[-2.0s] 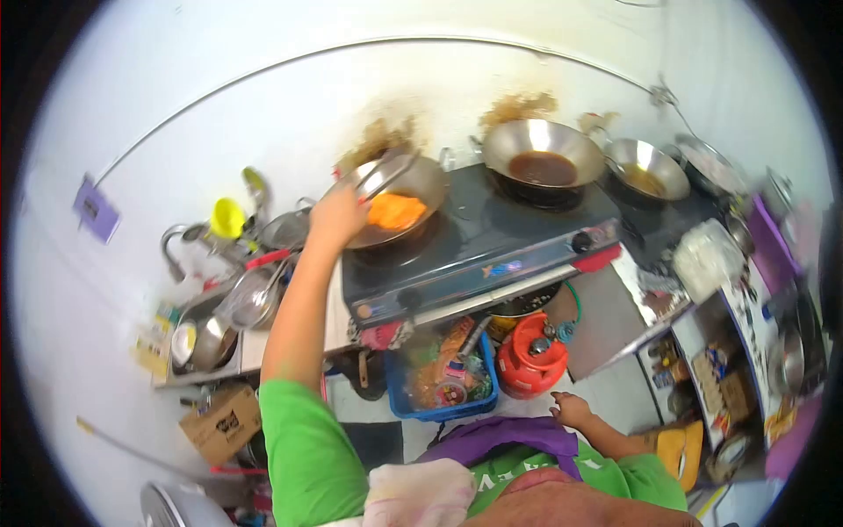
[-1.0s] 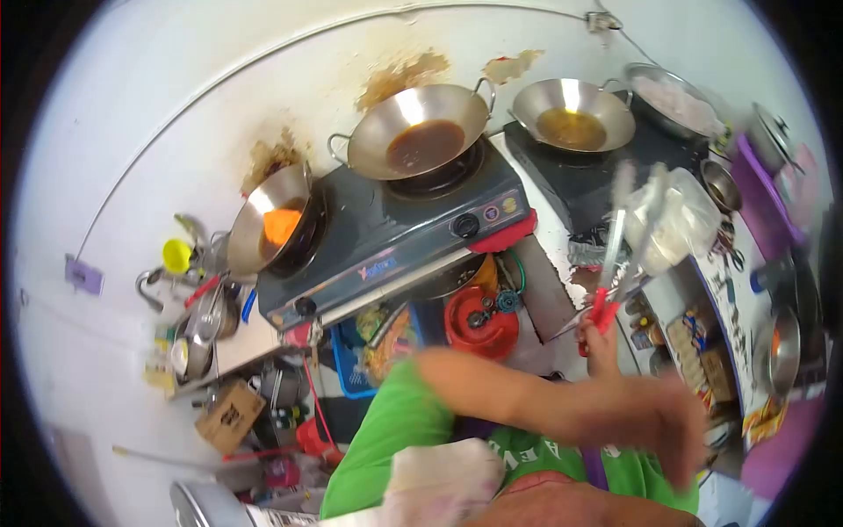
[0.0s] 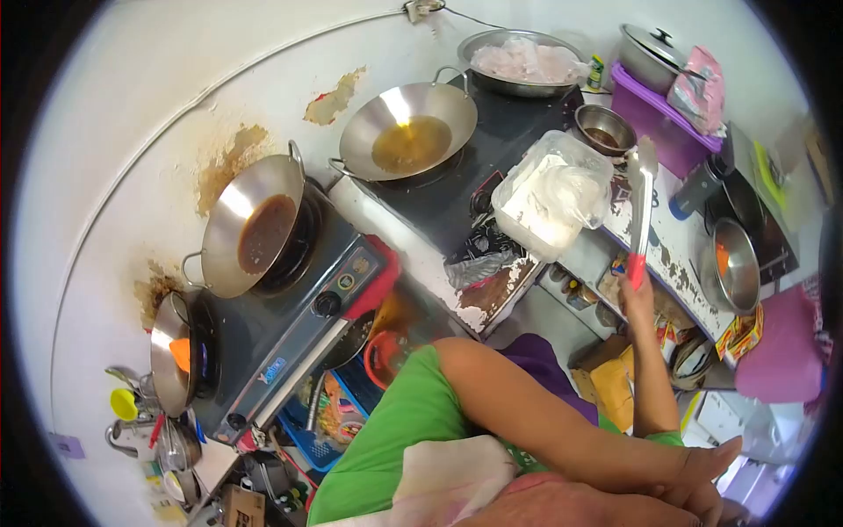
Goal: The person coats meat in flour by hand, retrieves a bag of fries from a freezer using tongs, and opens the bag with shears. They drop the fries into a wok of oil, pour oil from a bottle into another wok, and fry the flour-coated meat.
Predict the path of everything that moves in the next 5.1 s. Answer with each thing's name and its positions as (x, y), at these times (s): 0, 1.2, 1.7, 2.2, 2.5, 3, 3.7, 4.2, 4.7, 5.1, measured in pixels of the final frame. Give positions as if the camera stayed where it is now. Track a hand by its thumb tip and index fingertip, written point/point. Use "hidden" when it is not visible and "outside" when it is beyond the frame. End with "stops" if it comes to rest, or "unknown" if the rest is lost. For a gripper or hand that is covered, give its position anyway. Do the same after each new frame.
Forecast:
metal tongs with red handles: (640, 221) hidden (609, 137) stops
plastic bag of shoestring fries: (310, 393) (310, 393) (310, 393) (310, 393) (310, 393) (310, 393) (302, 390) (291, 411) stops
right hand: (622, 274)/(628, 262) (593, 151)/(586, 135) (576, 524)/outside outside/(353, 526) (330, 469)/(327, 466) (310, 390)/(309, 381) (314, 385)/(311, 383) (319, 427)/(317, 417) (322, 427)/(324, 426) (327, 444)/(330, 443)

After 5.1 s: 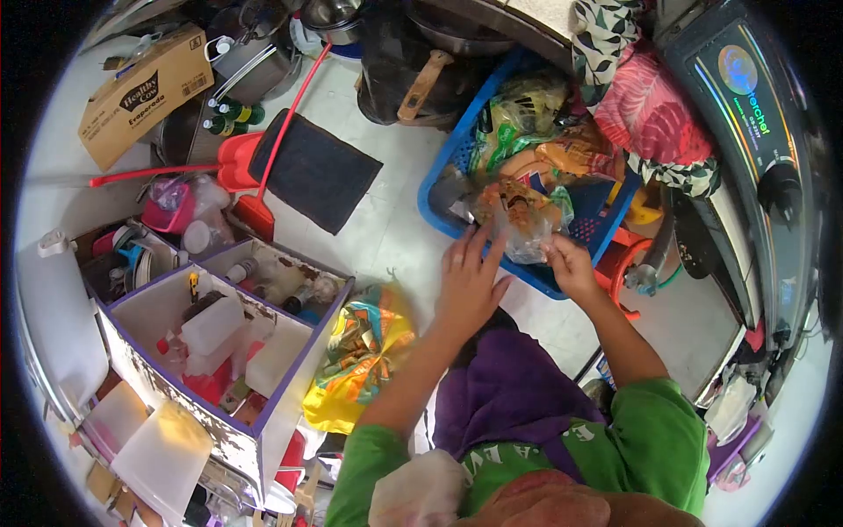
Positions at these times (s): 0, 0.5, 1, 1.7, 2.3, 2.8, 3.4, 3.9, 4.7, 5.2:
plastic bag of shoestring fries: (527, 105) (527, 105) (527, 105) (532, 98) (567, 150) (522, 391) outside (748, 480) (752, 454) (746, 457)
clear bag of orange food pieces: (518, 215) (481, 160) (475, 165) (477, 166) (475, 163) (477, 176) stops
green printed plastic packet: (558, 211) (558, 211) (548, 237) (544, 244) (544, 244) (544, 244) hidden hidden hidden hidden
left hand: (504, 275)/(499, 236) (469, 195)/(465, 175) (475, 190)/(468, 174) (469, 195)/(468, 172) (472, 194)/(469, 170) (412, 367)/(436, 318) unknown
right hand: (545, 248)/(540, 248) (547, 199)/(562, 167) (561, 254)/(557, 230) (523, 98)/(525, 85) (605, 175)/(604, 167) (606, 410)/(587, 363) (687, 519)/(711, 492) (755, 466)/(756, 457) (751, 449)/(752, 447) (703, 462)/(706, 459)

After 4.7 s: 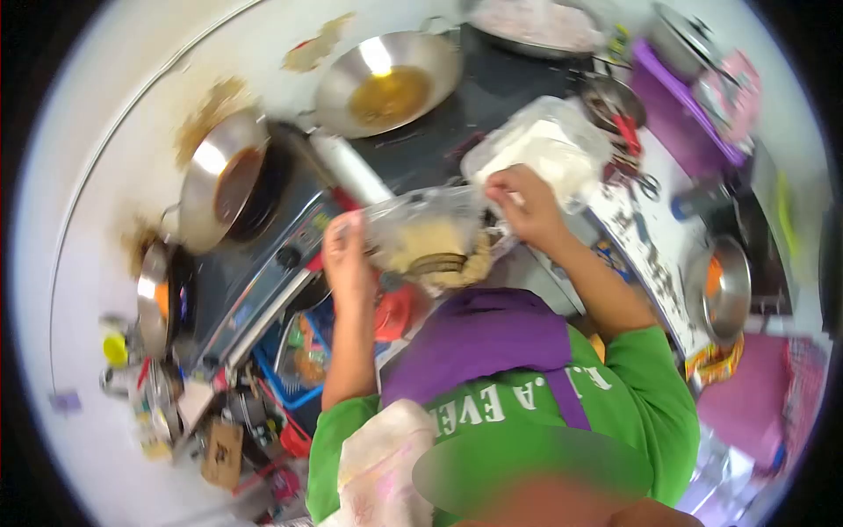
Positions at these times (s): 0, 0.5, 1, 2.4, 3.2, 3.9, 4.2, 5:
plastic bag of shoestring fries: (429, 241) (472, 235) (486, 233) (416, 279) (432, 269) (440, 270) (446, 268) (434, 266)
black-handled scissors: (643, 183) (643, 183) (650, 188) (560, 218) (546, 235) (540, 241) (534, 245) (555, 244)
left hand: (357, 219)/(360, 216) (391, 219)/(368, 198) (451, 226)/(442, 206) (458, 220)/(459, 214) (461, 218)/(458, 211) (471, 222)/(471, 216) (476, 226)/(479, 221) (456, 210)/(452, 209)
right hand: (490, 194)/(490, 189) (654, 202)/(655, 193) (658, 199)/(657, 187) (588, 241)/(565, 192) (572, 251)/(549, 204) (570, 250)/(553, 208) (560, 252)/(543, 210) (598, 268)/(578, 218)

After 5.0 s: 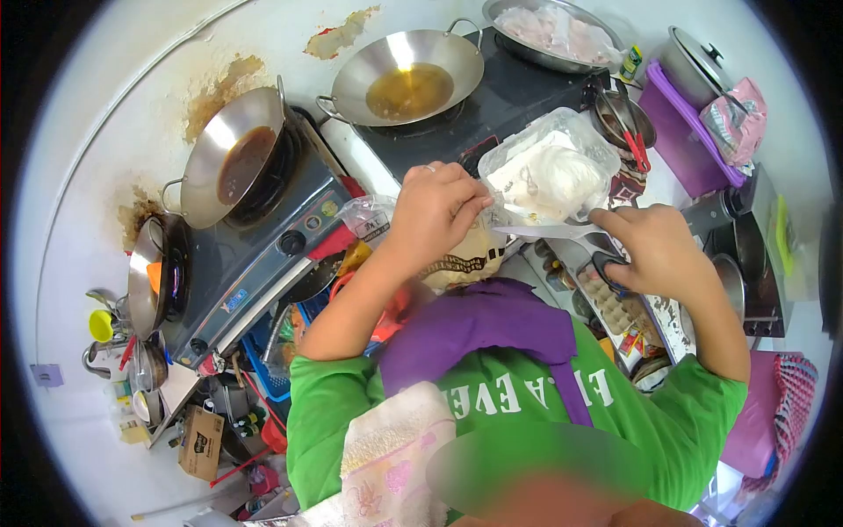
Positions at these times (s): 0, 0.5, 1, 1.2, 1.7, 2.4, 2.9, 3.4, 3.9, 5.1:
plastic bag of shoestring fries: (468, 250) (473, 254) (484, 270) (479, 266) (450, 274) (449, 265) (449, 245) (463, 239) (475, 236) (429, 236)
black-handled scissors: (580, 241) (581, 255) (559, 262) (553, 253) (505, 255) (469, 234) (500, 236) (671, 235) (657, 218) (657, 218)
left hand: (484, 202)/(480, 200) (488, 203)/(490, 196) (511, 227)/(516, 221) (504, 218)/(509, 211) (466, 239)/(466, 220) (451, 222)/(452, 213) (421, 205)/(418, 194) (417, 209)/(426, 201) (441, 239)/(463, 197) (402, 197)/(423, 169)
right hand: (617, 268)/(601, 219) (616, 279)/(602, 232) (578, 269)/(567, 228) (570, 264)/(558, 227) (538, 266)/(514, 211) (497, 253)/(463, 173) (547, 252)/(517, 175) (663, 244)/(679, 238) (568, 220)/(550, 210) (461, 231)/(437, 211)

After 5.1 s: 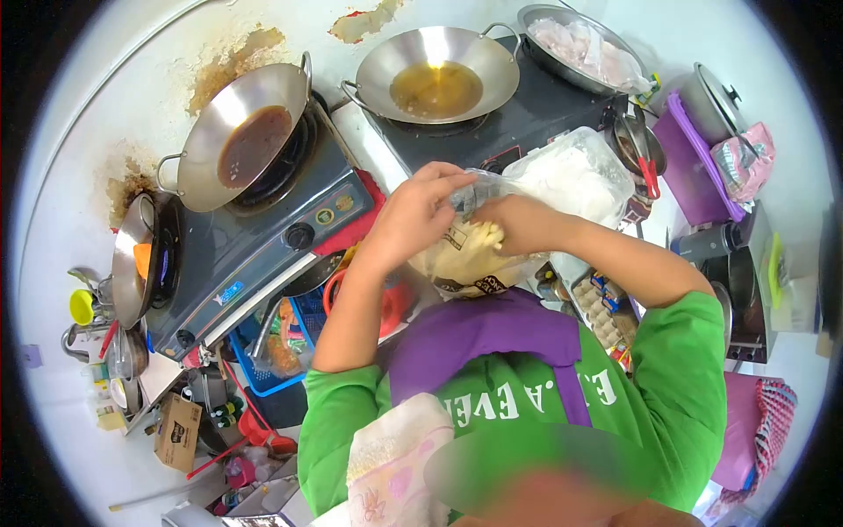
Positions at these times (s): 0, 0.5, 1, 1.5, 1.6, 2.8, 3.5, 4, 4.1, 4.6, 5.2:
plastic bag of shoestring fries: (472, 250) (470, 244) (472, 240) (480, 224) (494, 221) (501, 244) (469, 245) (470, 234) (469, 229) (487, 232) (500, 244)
handful of fries: (482, 238) (493, 226) (500, 184) (469, 78) (441, 75) (433, 90) stops
handful of fries: hidden hidden hidden hidden hidden hidden (478, 243) (498, 166) (498, 127) (428, 71) (431, 86)
left hand: (447, 206)/(473, 179) (457, 188)/(480, 176) (441, 182)/(458, 167) (441, 189)/(457, 172) (450, 204)/(468, 183) (487, 218)/(500, 183) (444, 194)/(462, 179) (442, 185)/(453, 166) (442, 184)/(450, 166) (474, 229)/(474, 184) (480, 206)/(470, 186)
right hand: (495, 245)/(472, 222) (512, 228)/(493, 207) (503, 178)/(490, 156) (459, 71)/(453, 59) (435, 72)/(433, 61) (462, 255)/(449, 245) (489, 252)/(474, 233) (503, 174)/(492, 161) (490, 127)/(482, 113) (424, 66)/(421, 54) (525, 212)/(511, 216)

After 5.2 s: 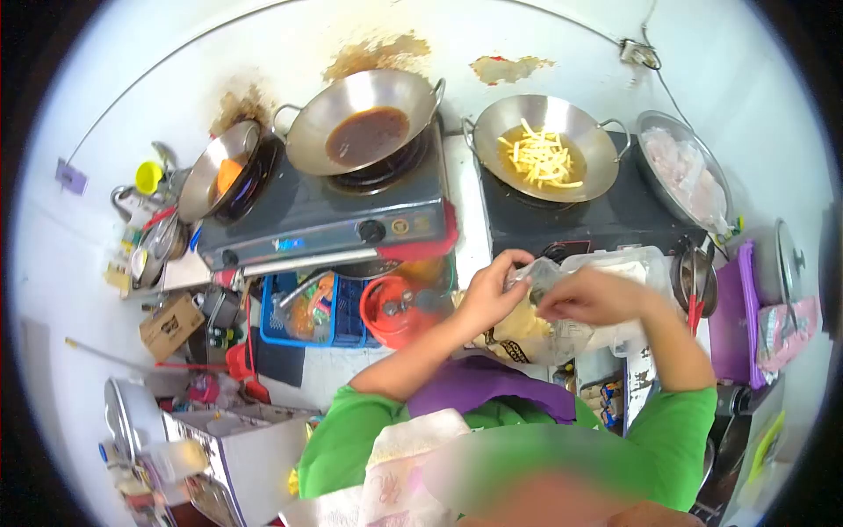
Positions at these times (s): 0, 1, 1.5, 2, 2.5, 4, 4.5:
plastic bag of shoestring fries: (529, 320) (513, 304) (516, 307) (530, 328) (374, 363) (295, 282) (295, 282)
small handful of fries: hidden (528, 299) (585, 187) (546, 160) stops
left hand: (528, 281)/(528, 261) (536, 266)/(536, 248) (527, 253)/(527, 241) (518, 290)/(520, 283) (329, 362)/(333, 352) (232, 379)/(236, 373) (96, 414)/(114, 428)
right hand: (560, 303)/(549, 301) (537, 311)/(529, 301) (590, 198)/(582, 183) (558, 135)/(555, 124) (376, 383)/(362, 356) (306, 395)/(311, 393) (433, 423)/(448, 415)

